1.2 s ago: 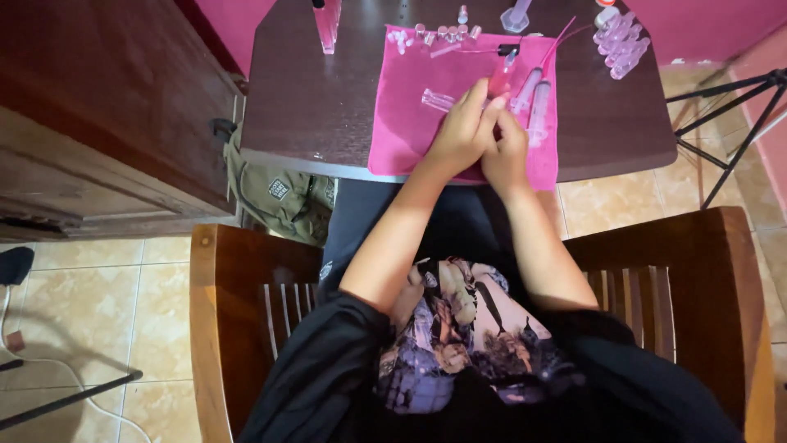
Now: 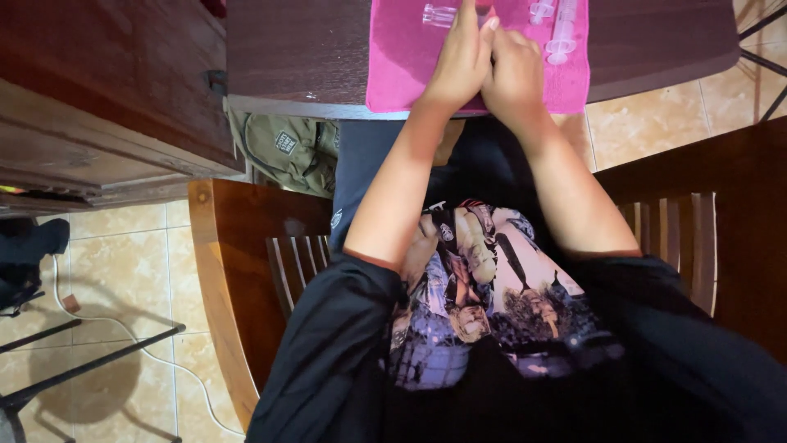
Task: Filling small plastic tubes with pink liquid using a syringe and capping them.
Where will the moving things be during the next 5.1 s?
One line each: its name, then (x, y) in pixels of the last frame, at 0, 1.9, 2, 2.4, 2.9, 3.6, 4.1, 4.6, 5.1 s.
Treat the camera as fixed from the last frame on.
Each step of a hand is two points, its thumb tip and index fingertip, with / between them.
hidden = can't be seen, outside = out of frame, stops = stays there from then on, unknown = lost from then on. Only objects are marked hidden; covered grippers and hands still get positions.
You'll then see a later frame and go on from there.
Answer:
large needle syringe for pink liquid: (486, 12) outside (490, 3) (487, 3) outside outside (422, 3) outside outside
left hand: (493, 19)/outside (492, 20)/(487, 8) (492, 20)/(493, 18) (493, 33)/(494, 15) outside (416, 4)/(439, 9) (429, 4)/(448, 16) outside/(439, 1) outside

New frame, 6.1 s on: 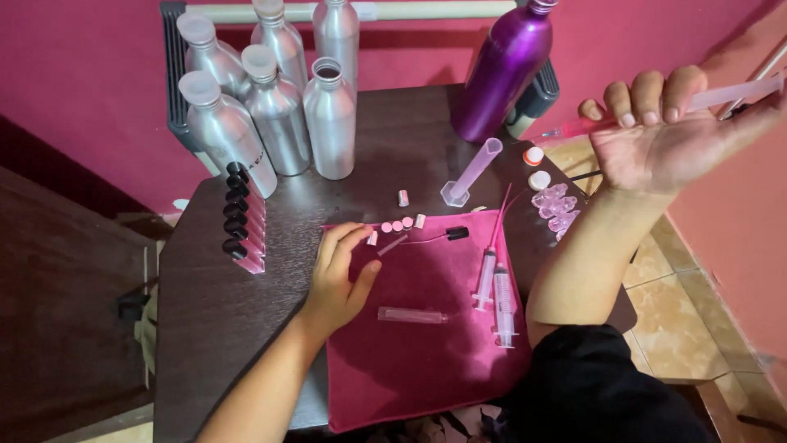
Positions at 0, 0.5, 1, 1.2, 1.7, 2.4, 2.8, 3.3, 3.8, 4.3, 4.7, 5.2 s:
large needle syringe for pink liquid: (658, 108) (623, 99) (561, 157) (533, 182) (521, 181) (483, 198) (495, 203) (487, 212) (465, 214) (466, 204) (446, 216) (472, 191)
small clear rectangular tube: (411, 316) (413, 315) (381, 248) (385, 253) (386, 258) (387, 259) (382, 257) (381, 251) (385, 250) (386, 253) (379, 249) (381, 249)
left hand: (374, 260)/(368, 229) (410, 323)/(414, 283) (379, 264)/(373, 244) (382, 267)/(377, 248) (383, 271)/(376, 250) (382, 272)/(376, 249) (380, 266)/(373, 244) (374, 258)/(367, 240) (382, 261)/(376, 239) stops
right hand: (783, 106)/(667, 124) (730, 89)/(625, 117) unknown

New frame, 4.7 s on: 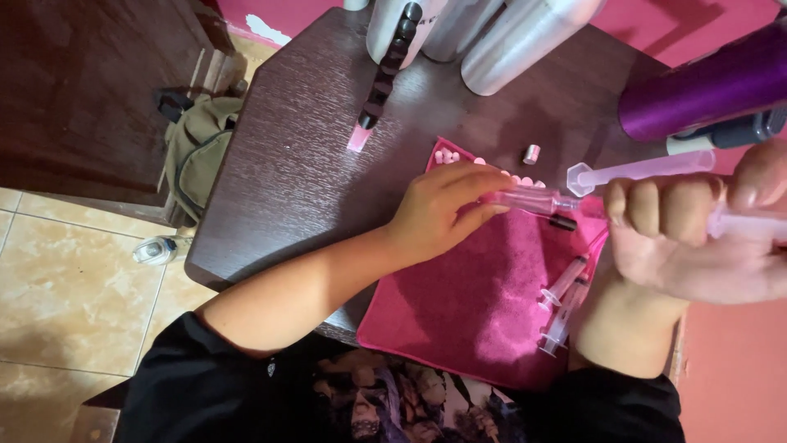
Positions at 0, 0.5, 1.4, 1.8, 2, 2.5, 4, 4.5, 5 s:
large needle syringe for pink liquid: (682, 217) (705, 201) (706, 215) (738, 213) (707, 213) (698, 210) (689, 195) (742, 217) (689, 212)
right hand: outside/(735, 221) outside/(782, 193) outside/(782, 232) outside outside/(777, 218) outside/(783, 198) outside/(752, 182) outside outside/(776, 181)

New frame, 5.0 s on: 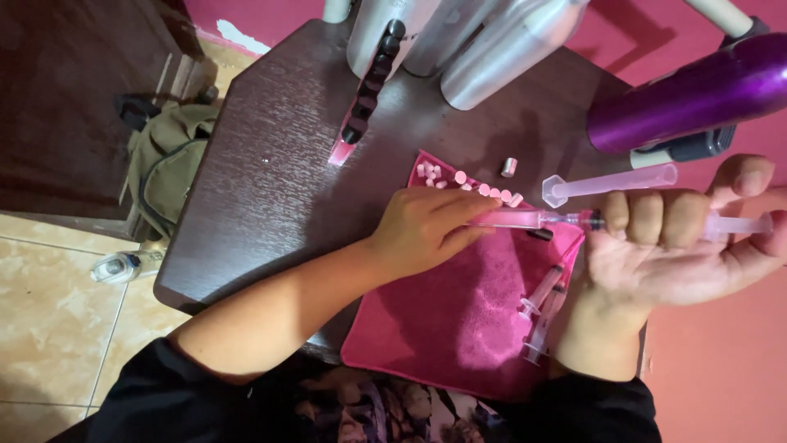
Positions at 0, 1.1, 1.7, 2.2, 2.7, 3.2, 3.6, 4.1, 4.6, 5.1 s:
large needle syringe for pink liquid: (664, 223) (640, 211) (612, 178) (728, 221) (605, 176) (555, 250) (541, 249) (539, 231) (533, 247) (540, 256)
small clear rectangular tube: (509, 218) (500, 209) (488, 214) (478, 225) (477, 224) (476, 276) (477, 289) stops
left hand: (490, 225)/(498, 201) (486, 220)/(491, 193) (482, 227)/(502, 196) (473, 234)/(485, 217) (475, 233)/(483, 215) (471, 288)/(486, 260) (532, 259)/(532, 209) (553, 251)/(519, 259) (548, 273)/(505, 264) (544, 283)/(508, 271)
right hand: outside/(742, 195) (761, 213)/(701, 225) (679, 188)/(641, 165) (754, 211)/(758, 191) (626, 159)/(623, 143) (566, 242)/(554, 235) (566, 252)/(557, 238) (549, 186)/(581, 219) (546, 205)/(562, 225) (568, 209)/(586, 242)

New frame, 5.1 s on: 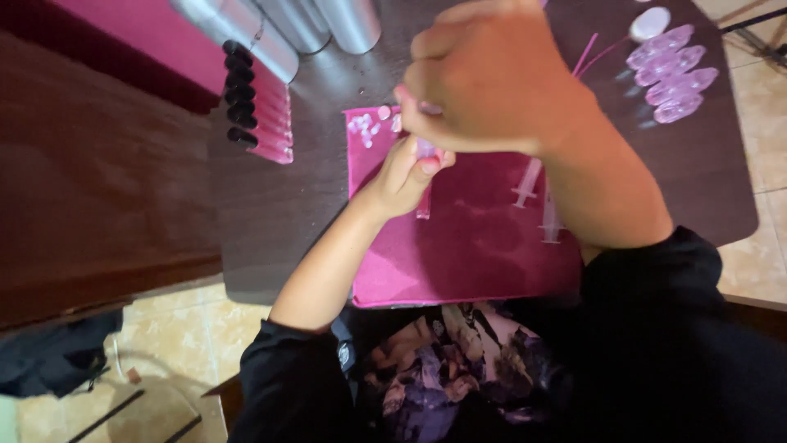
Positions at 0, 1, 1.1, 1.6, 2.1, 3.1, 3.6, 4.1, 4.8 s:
large needle syringe for pink liquid: (427, 139) (437, 138) (437, 138) (444, 113) (527, 183) (559, 239) stops
small clear rectangular tube: (424, 199) (424, 199) (424, 199) (424, 199) (441, 198) (459, 205) stops
left hand: (428, 162)/(437, 166) (435, 169)/(443, 168) (436, 167)/(443, 166) (415, 169)/(434, 146) (437, 213)/(449, 200) (575, 220)/(570, 238) stops
right hand: (416, 83)/(459, 100) (423, 61)/(476, 96) (424, 61)/(475, 94) (424, 73)/(484, 74) (547, 162)/(559, 177) (587, 241)/(623, 280) (591, 240)/(632, 284) (595, 239)/(634, 284) (602, 238)/(636, 281)

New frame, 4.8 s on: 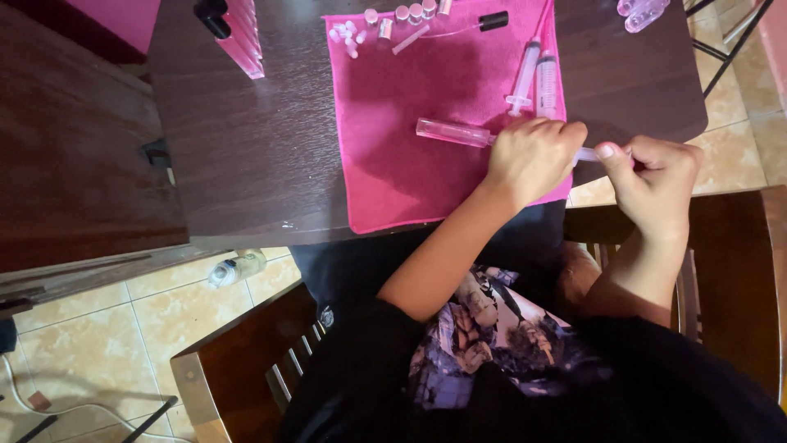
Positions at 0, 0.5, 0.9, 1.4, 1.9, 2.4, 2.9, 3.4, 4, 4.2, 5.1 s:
large needle syringe for pink liquid: (559, 150) (561, 153) (565, 156) (568, 159) (572, 159) (574, 160) (578, 165) (580, 167) (581, 167) (580, 167) (734, 106)
left hand: (564, 138)/(564, 150) (565, 140)/(564, 152) (565, 143)/(567, 155) (569, 144)/(569, 156) (568, 144)/(570, 155) (569, 145)/(570, 156) (572, 147)/(573, 158) (572, 148)/(573, 160) (571, 151)/(573, 160) (576, 152)/(573, 159) (484, 137)/(500, 73)
right hand: (604, 142)/(632, 183) (605, 146)/(637, 188) (609, 152)/(637, 191) (613, 154)/(648, 194) (616, 156)/(648, 195) (619, 158)/(648, 195) (624, 159)/(661, 203) (627, 164)/(656, 203) (627, 166)/(658, 206) (629, 167)/(660, 205) outside/(762, 169)

